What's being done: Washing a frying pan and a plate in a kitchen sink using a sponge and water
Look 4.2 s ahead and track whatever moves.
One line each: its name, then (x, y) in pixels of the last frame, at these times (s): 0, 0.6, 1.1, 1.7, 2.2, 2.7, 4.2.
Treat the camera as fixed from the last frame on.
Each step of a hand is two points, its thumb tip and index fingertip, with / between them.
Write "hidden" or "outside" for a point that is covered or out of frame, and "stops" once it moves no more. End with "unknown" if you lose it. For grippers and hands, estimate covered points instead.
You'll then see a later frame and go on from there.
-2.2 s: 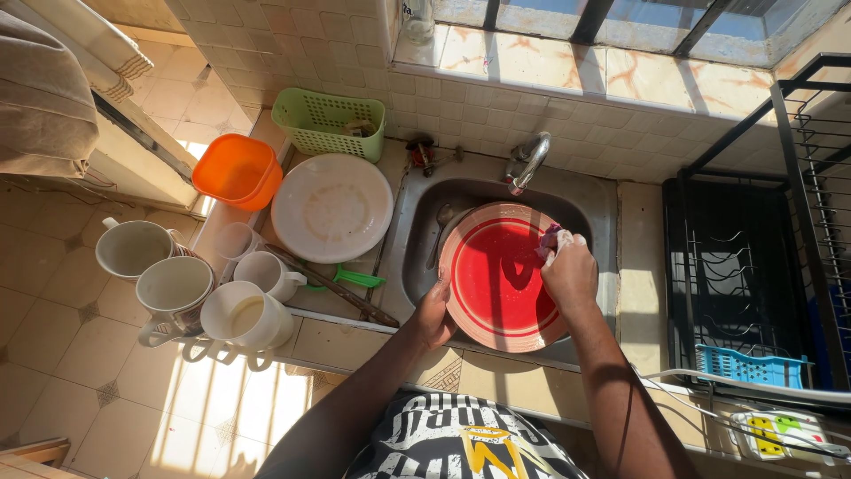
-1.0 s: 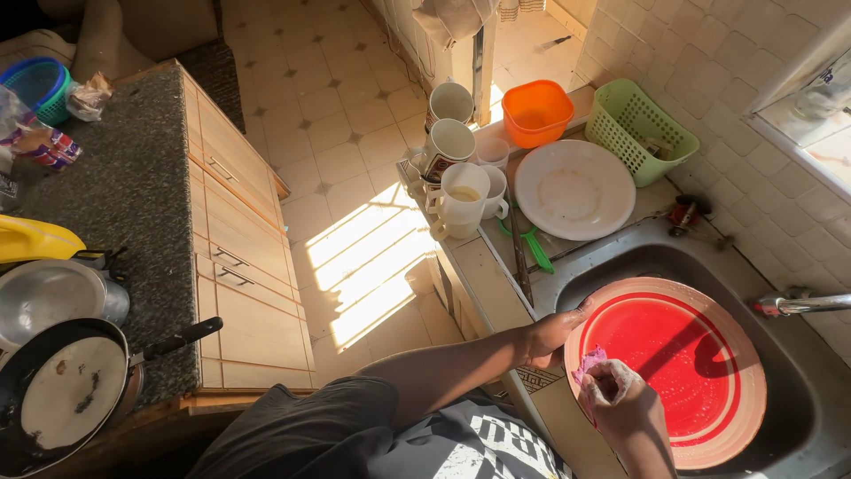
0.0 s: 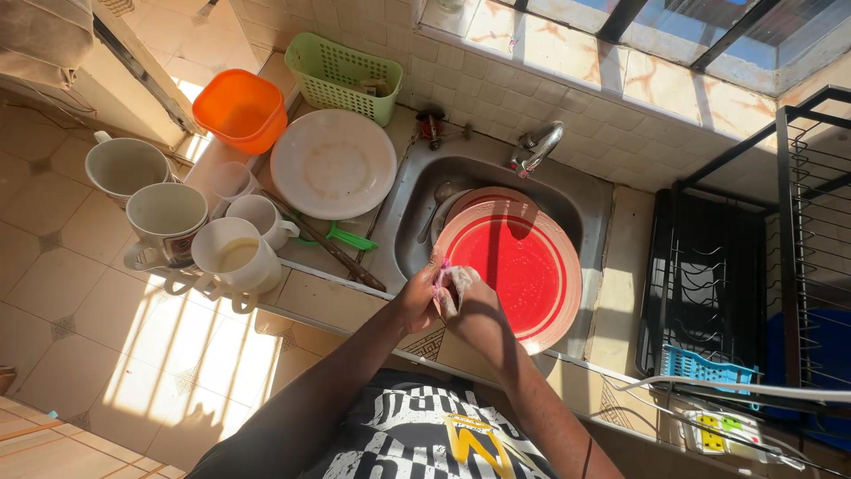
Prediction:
pink sponge: (441, 281) (509, 293) (498, 280) (527, 278) (434, 241) (515, 274) (454, 218)
left hand: (442, 249)/(478, 263) (437, 240)/(466, 244) (432, 247)/(457, 245) (431, 247)/(456, 245) (436, 244)/(464, 245) stops
right hand: (438, 291)/(444, 290) (506, 298)/(512, 281) (501, 278)/(504, 273) (531, 290)/(529, 283) (436, 255)/(440, 254) (517, 284)/(521, 281) (455, 226)/(460, 227)

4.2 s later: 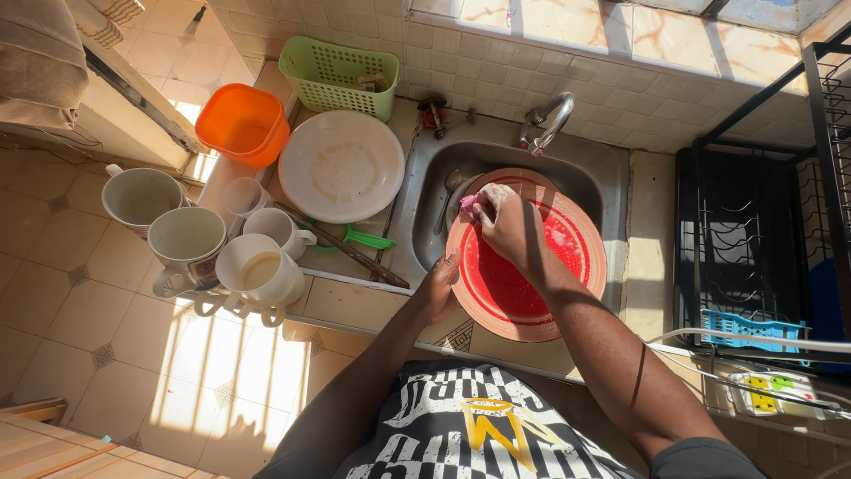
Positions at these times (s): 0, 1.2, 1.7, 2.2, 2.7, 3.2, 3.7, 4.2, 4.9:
red plate with peach rim and cream underside: (527, 259) (517, 247) (521, 258) (523, 253) (516, 238) (517, 249) (517, 246) (522, 265) (527, 263)
pink sponge: (471, 205) (518, 305) (551, 213) (456, 214) (461, 280) (544, 229) (468, 271) (537, 212) (487, 200)
left hand: (461, 248)/(482, 236) (444, 239)/(473, 231) (455, 240)/(483, 234) (450, 238)/(483, 234) (436, 232)/(472, 227) (444, 238)/(476, 231) (442, 235)/(474, 229) (455, 243)/(485, 239) (457, 242)/(485, 238)
right hand: (472, 213)/(478, 213) (534, 312)/(530, 309) (563, 218)/(559, 218) (465, 220)/(470, 217) (468, 287)/(471, 285) (546, 237)/(551, 239) (474, 279)/(478, 277) (540, 220)/(543, 221) (488, 210)/(492, 213)

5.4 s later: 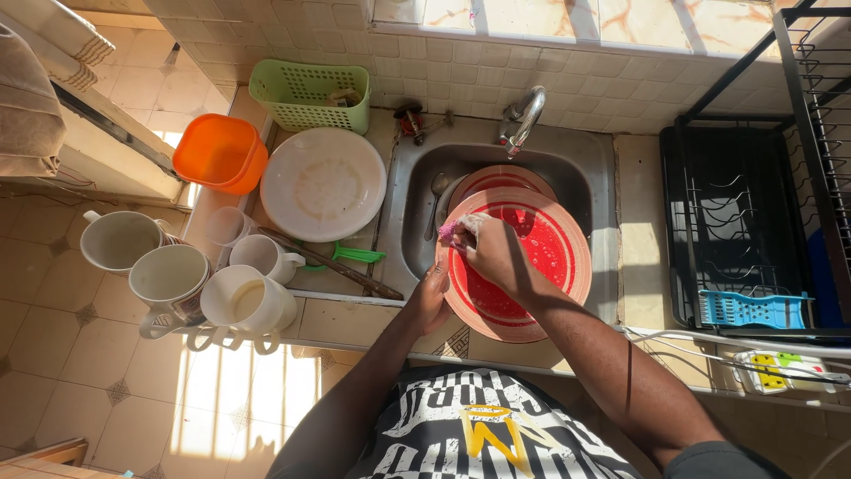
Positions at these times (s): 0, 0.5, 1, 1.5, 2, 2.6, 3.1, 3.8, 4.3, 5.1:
red plate with peach rim and cream underside: (513, 263) (512, 264) (512, 262) (517, 269) (515, 270) (516, 262) (505, 251) (514, 269) (512, 267) (504, 248)
pink sponge: (449, 233) (463, 205) (448, 224) (457, 212) (439, 241) (464, 283) (484, 317) (537, 221) (516, 228) (482, 238)
left hand: (445, 251)/(473, 244) (445, 254)/(469, 244) (445, 252)/(471, 243) (451, 254)/(475, 246) (441, 249)/(474, 244) (431, 247)/(472, 237) (442, 252)/(455, 236) (451, 258)/(469, 243) (440, 249)/(467, 238) (438, 253)/(455, 239)
right hand: (459, 237)/(461, 238) (464, 218)/(469, 219) (457, 225)/(461, 227) (453, 209)/(472, 224) (441, 228)/(457, 243) (441, 275)/(453, 287) (480, 309)/(494, 316) (534, 221)/(543, 216) (442, 254)/(449, 248) (483, 255)/(485, 246)

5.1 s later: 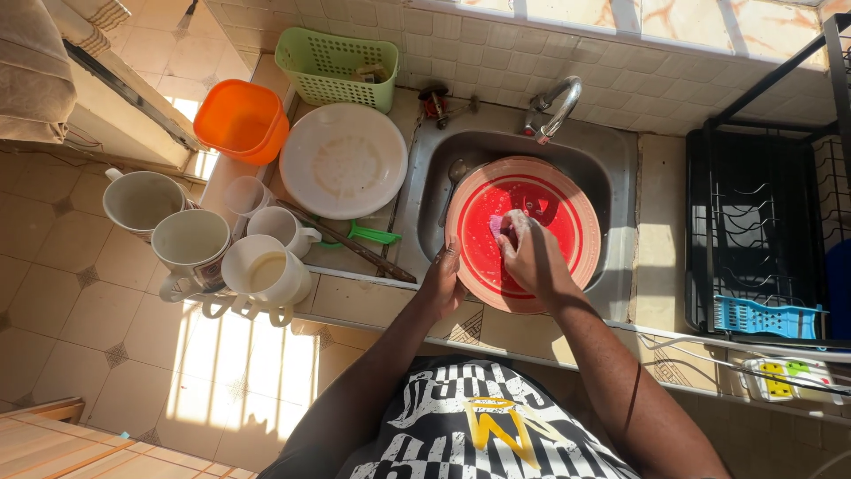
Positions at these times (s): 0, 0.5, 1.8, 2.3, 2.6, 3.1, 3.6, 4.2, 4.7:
red plate with peach rim and cream underside: (523, 236) (522, 241) (533, 251) (524, 238) (521, 239) (535, 261) (531, 254) (529, 249) (530, 244)
pink sponge: (500, 225) (543, 226) (454, 212) (459, 280) (535, 278) (484, 199) (514, 195) (513, 226) (479, 278)
left hand: (456, 236)/(473, 224) (457, 236)/(474, 222) (458, 235)/(490, 228) (438, 226)/(485, 230) (444, 236)/(478, 229) (459, 237)/(496, 232) (456, 236)/(491, 229) stops
right hand: (500, 242)/(502, 233) (545, 235)/(546, 226) (463, 227)/(461, 212) (467, 292)/(466, 279) (546, 288)/(545, 280) (491, 214)/(492, 207) (521, 210)/(520, 206) (521, 242)/(519, 236) (490, 290)/(488, 283)

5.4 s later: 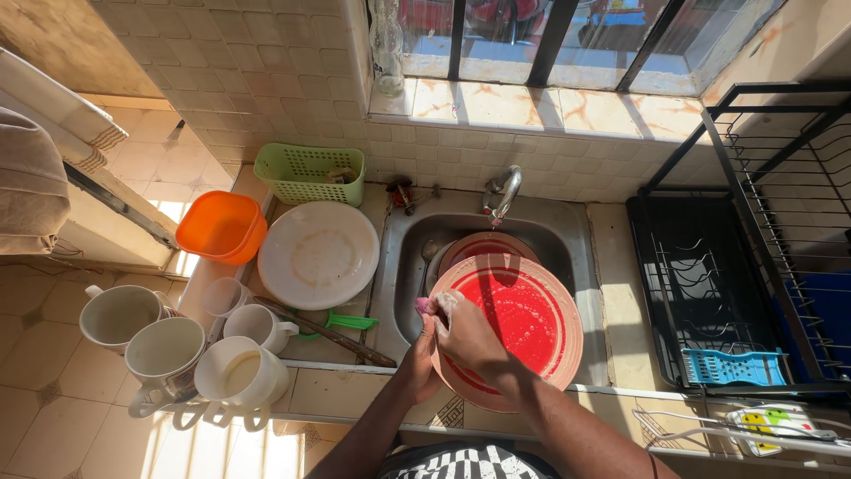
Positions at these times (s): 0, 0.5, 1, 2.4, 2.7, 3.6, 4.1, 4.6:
red plate with peach rim and cream underside: (505, 330) (492, 315) (499, 330) (496, 325) (506, 328) (491, 333) (497, 352) (493, 338)
pink sponge: (425, 306) (483, 374) (513, 266) (569, 333) (561, 328) (527, 303) (510, 336) (521, 326)
left hand: (426, 315)/(465, 307) (416, 317)/(458, 308) (429, 318)/(469, 314) (432, 321)/(457, 306) (439, 324)/(465, 315) (417, 312)/(461, 315) (442, 317)/(470, 319) (445, 327)/(445, 302)
right hand: (440, 317)/(438, 311) (501, 378)/(495, 386) (523, 277)/(521, 279) (564, 344)/(571, 332) (569, 314)/(570, 309) (537, 328)/(539, 316) (520, 342)/(547, 348) (527, 332)/(545, 329)

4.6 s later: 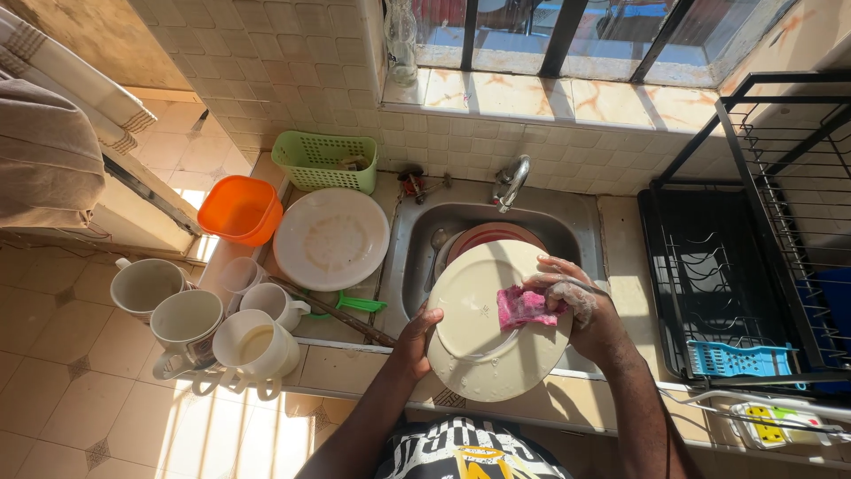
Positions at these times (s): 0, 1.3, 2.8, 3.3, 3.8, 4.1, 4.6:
red plate with peach rim and cream underside: (497, 319) (487, 305) (474, 306) (475, 304) (475, 306) (481, 302) (485, 309)
pink sponge: (525, 307) (469, 293) (482, 239) (476, 244) (470, 249) (466, 252) hidden
left hand: (451, 307)/(453, 284) (468, 311)/(444, 284) (469, 318)/(443, 286) (469, 316)/(445, 286) (473, 321)/(452, 290) (465, 322)/(452, 290) (475, 320)/(456, 296)
right hand: (531, 313)/(549, 311) (467, 305)/(468, 293) (476, 245)/(481, 248) (468, 242)/(479, 250) (449, 251)/(456, 243) (416, 277)/(417, 274) (501, 242)/(505, 255)

